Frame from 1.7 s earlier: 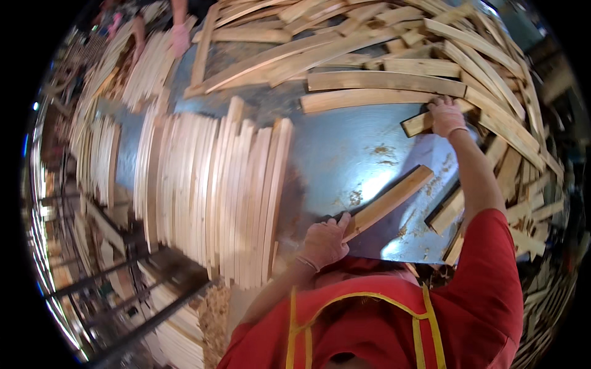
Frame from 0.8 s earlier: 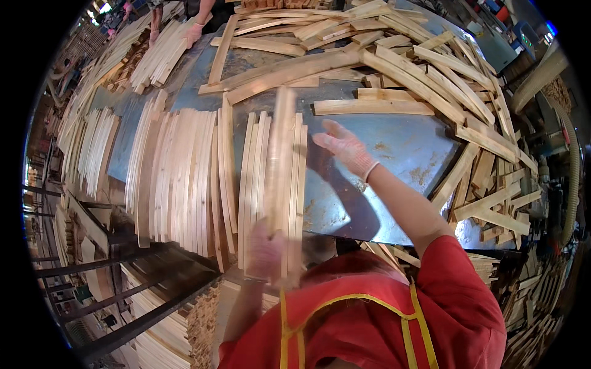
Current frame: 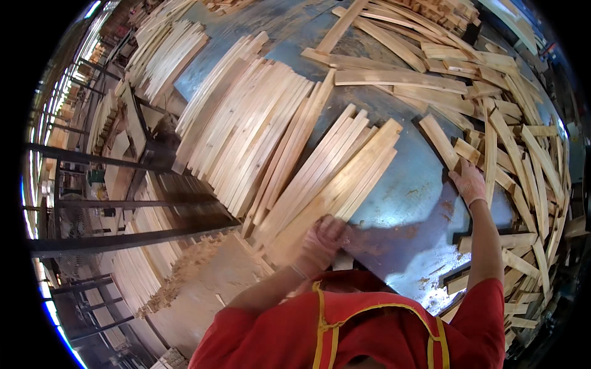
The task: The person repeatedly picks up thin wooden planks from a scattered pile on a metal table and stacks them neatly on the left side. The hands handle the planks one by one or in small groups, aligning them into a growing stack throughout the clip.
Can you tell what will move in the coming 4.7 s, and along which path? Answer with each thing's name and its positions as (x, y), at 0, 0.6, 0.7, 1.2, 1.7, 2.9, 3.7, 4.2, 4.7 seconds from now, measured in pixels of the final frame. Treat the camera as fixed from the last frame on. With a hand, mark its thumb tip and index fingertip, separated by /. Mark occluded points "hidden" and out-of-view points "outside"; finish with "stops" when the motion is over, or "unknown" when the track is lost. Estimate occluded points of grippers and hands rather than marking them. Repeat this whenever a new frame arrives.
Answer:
thin wooden plank: (337, 189) (302, 179) (296, 175) (306, 176) hidden hidden hidden hidden hidden
thin wooden plank: (452, 161) (417, 211) (382, 214) (348, 191) (269, 123) hidden hidden hidden hidden
thin wooden plank: (489, 152) (489, 152) (489, 152) (489, 152) (489, 152) (314, 137) (260, 118) hidden hidden
thin wooden plank: hidden hidden hidden hidden (478, 166) (364, 110) (275, 125) (261, 130) (261, 130)
thin wooden plank: hidden hidden hidden hidden hidden (471, 199) (471, 199) (418, 203) (338, 142)
thin wooden plank: hidden hidden hidden hidden hidden (487, 163) (487, 163) (487, 163) (419, 154)
left hand: (335, 245)/(346, 230) (332, 229)/(336, 212) (333, 233)/(335, 211) (335, 231)/(341, 213) (247, 169)/(256, 153) (297, 161)/(300, 136) (258, 149)/(259, 128) (364, 224)/(378, 195) (301, 191)/(305, 169)
right hand: (452, 176)/(463, 158) (429, 198)/(429, 192) (396, 206)/(396, 201) (335, 199)/(337, 202) (253, 143)/(256, 147) (392, 173)/(408, 159) (396, 190)/(409, 182) (409, 185)/(414, 174) (406, 176)/(414, 170)

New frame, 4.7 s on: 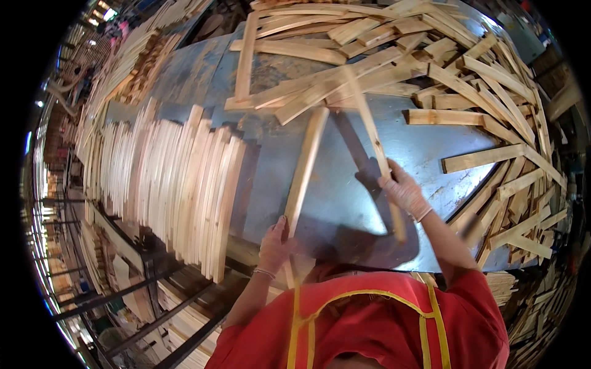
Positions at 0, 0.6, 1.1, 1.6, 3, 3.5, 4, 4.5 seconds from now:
thin wooden plank: (300, 184) (234, 210) (234, 207) (234, 207) hidden hidden hidden hidden
thin wooden plank: (379, 155) (244, 203) (241, 210) (241, 210) hidden hidden hidden hidden
thin wooden plank: (485, 158) (485, 158) (397, 179) (360, 195) hidden hidden hidden hidden
thin wooden plank: hidden (440, 123) (440, 123) (439, 147) (244, 209) (244, 209) (244, 209) hidden
thin wooden plank: (480, 196) (480, 196) (480, 196) (480, 196) (445, 162) (384, 195) (306, 203) (241, 210)
thin wooden plank: hidden hidden (490, 209) (490, 209) (490, 209) (471, 209) (361, 208) (240, 217)
left hand: (294, 238)/(286, 218) (239, 237)/(227, 223) (335, 233)/(329, 199) (336, 226)/(325, 202) (200, 213)/(182, 206) (340, 231)/(333, 206) (298, 245)/(287, 249) (257, 247)/(239, 231)
right hand: (377, 180)/(382, 165) (261, 239)/(254, 218) (364, 197)/(359, 186) (437, 154)/(442, 149) (411, 177)/(411, 163) (474, 182)/(486, 179) (363, 200)/(378, 179) (260, 221)/(264, 201)

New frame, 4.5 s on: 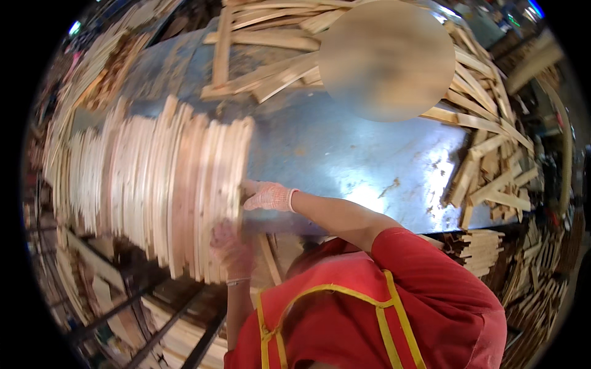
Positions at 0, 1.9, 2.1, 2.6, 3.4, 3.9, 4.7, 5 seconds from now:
thin wooden plank: hidden (404, 108) (375, 135) (355, 153) (242, 198) (272, 180) (272, 180) hidden
thin wooden plank: hidden (491, 102) (491, 102) (423, 126) (250, 199) stops
thin wooden plank: hidden hidden hidden hidden (483, 138) (487, 140) (393, 150) (333, 187)
thin wooden plank: hidden hidden hidden hidden (492, 146) (492, 146) (438, 141) (383, 124)
left hand: (247, 235)/(226, 219) (277, 208)/(250, 185) (321, 201)/(309, 171) (329, 209)/(327, 199) (247, 237)/(234, 222) (324, 209)/(315, 180) (363, 197)/(355, 165) (319, 226)/(304, 205)
right hand: (248, 205)/(249, 186) (393, 116)/(389, 104) (382, 129)/(377, 118) (406, 148)/(402, 133) (311, 170)/(311, 160) (440, 154)/(437, 150) (400, 166)/(392, 148) (363, 133)/(364, 114)

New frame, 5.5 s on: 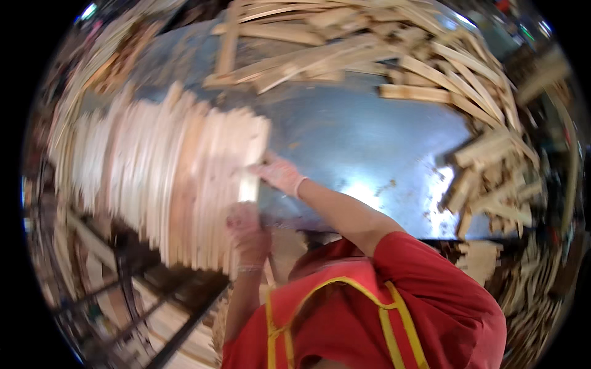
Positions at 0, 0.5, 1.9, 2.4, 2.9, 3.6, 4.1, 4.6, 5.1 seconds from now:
thin wooden plank: (253, 175) (253, 190) hidden hidden hidden hidden hidden hidden hidden
thin wooden plank: (480, 148) (450, 155) (267, 174) (264, 186) (264, 186) (264, 186) hidden hidden hidden
thin wooden plank: hidden (496, 154) (496, 154) (495, 150) (447, 151) (291, 191) (273, 180) (270, 192) hidden
thin wooden plank: hidden hidden hidden hidden (461, 164) (461, 164) (457, 163) (290, 187) (228, 185)
thin wooden plank: hidden hidden (467, 117) (467, 117) (467, 117) (467, 117) (467, 117) (375, 143) (322, 183)
left hand: (262, 220)/(250, 204) (290, 212)/(278, 186) (278, 222)/(262, 201) (342, 209)/(339, 184) (385, 194)/(375, 169) (302, 259)/(283, 236) (283, 232)/(277, 213) (290, 240)/(284, 219) (255, 229)/(235, 210)
right hand: (255, 165)/(266, 159) (445, 141)/(467, 140) (386, 136)/(386, 122) (483, 142)/(499, 159) (421, 183)/(435, 179) (292, 206)/(300, 180) (458, 167)/(455, 149) (388, 151)/(386, 130) (322, 162)/(328, 147)

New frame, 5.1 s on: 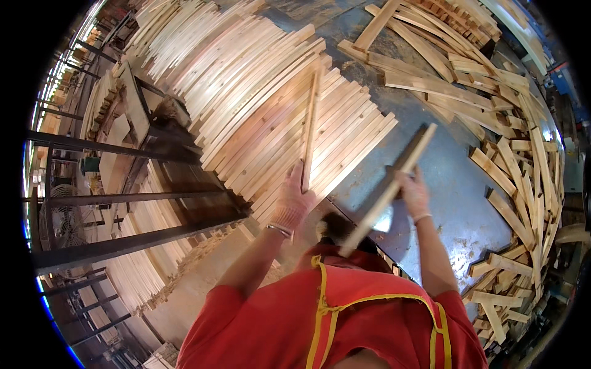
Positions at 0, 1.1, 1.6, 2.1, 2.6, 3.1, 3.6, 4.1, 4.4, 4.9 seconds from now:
thin wooden plank: (388, 192) (354, 168) (354, 168) (354, 168) (354, 168) hidden hidden hidden hidden hidden
thin wooden plank: (511, 220) (515, 231) (477, 225) (453, 227) (366, 182) (373, 172) (373, 172) (373, 172) hidden hidden
thin wooden plank: hidden (508, 262) (508, 262) (497, 250) (368, 189) (364, 173) (362, 177) (362, 177) (362, 177) hidden
thin wooden plank: hidden hidden (497, 256) (497, 256) (497, 256) (504, 254) (462, 240) (417, 230) (376, 197) (359, 182)
thin wooden plank: (499, 175) (499, 175) (499, 175) (499, 175) (499, 175) (499, 175) (499, 175) (486, 202) (406, 207) (377, 193)
thin wooden plank: hidden hidden hidden (523, 243) (523, 243) (523, 243) (523, 243) (523, 243) (523, 243) (495, 236)
left hand: (310, 190)/(303, 163) (228, 134)/(216, 107) (407, 225)/(421, 200) (405, 242)/(403, 238) (332, 218)/(331, 193) (344, 216)/(345, 191) (412, 247)/(429, 220) (375, 251)/(374, 238) (354, 237)/(351, 222) (351, 241)/(357, 222)
right hand: (397, 176)/(406, 168) (470, 222)/(482, 208) (475, 230)/(484, 223) (493, 247)/(490, 252) (338, 235)/(351, 221) (472, 251)/(482, 237) (477, 220)/(482, 204) (472, 213)/(477, 207) (400, 189)/(403, 194) (471, 223)/(478, 209)

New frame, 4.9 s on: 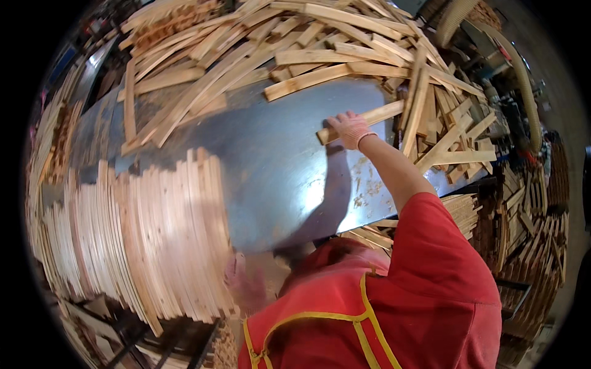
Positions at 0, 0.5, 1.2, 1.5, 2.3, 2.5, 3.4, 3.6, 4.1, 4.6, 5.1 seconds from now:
thin wooden plank: (360, 122) (311, 171) (229, 211) (225, 217) (224, 217) hidden hidden hidden hidden hidden hidden
thin wooden plank: (416, 113) (388, 121) (238, 203) (234, 211) (231, 223) (231, 223) hidden hidden hidden hidden hidden
thin wooden plank: (414, 81) (414, 81) (414, 81) (414, 81) (307, 154) (269, 169) (121, 245) (104, 256) (110, 258) stops
thin wooden plank: hidden hidden (422, 94) (422, 94) (372, 103) (338, 138) (236, 230) (238, 221) (236, 211) stops
thin wooden plank: hidden hidden hidden hidden (378, 84) (378, 84) (378, 84) (378, 84) (314, 149) (304, 170) (252, 215)
thin wooden plank: hidden hidden hidden hidden hidden hidden (405, 95) (405, 95) (405, 95) (375, 111) (271, 219)
left hand: (255, 269)/(240, 256) (294, 226)/(277, 200) (260, 256)/(238, 244) (259, 264)/(236, 249) (302, 210)/(293, 202) (282, 222)/(280, 219) (130, 305)/(127, 303) (132, 299)/(120, 293) (279, 241)/(262, 216) (301, 216)/(284, 196) (273, 247)/(254, 238)
right hand: (334, 136)/(327, 121) (365, 111)/(378, 90) (233, 212)/(241, 198) (306, 130)/(319, 108) (385, 103)/(384, 105) (359, 127)/(357, 125) (247, 237)/(245, 213) (249, 222)/(248, 200) (317, 153)/(303, 143) (373, 117)/(361, 99) (263, 223)/(275, 209)

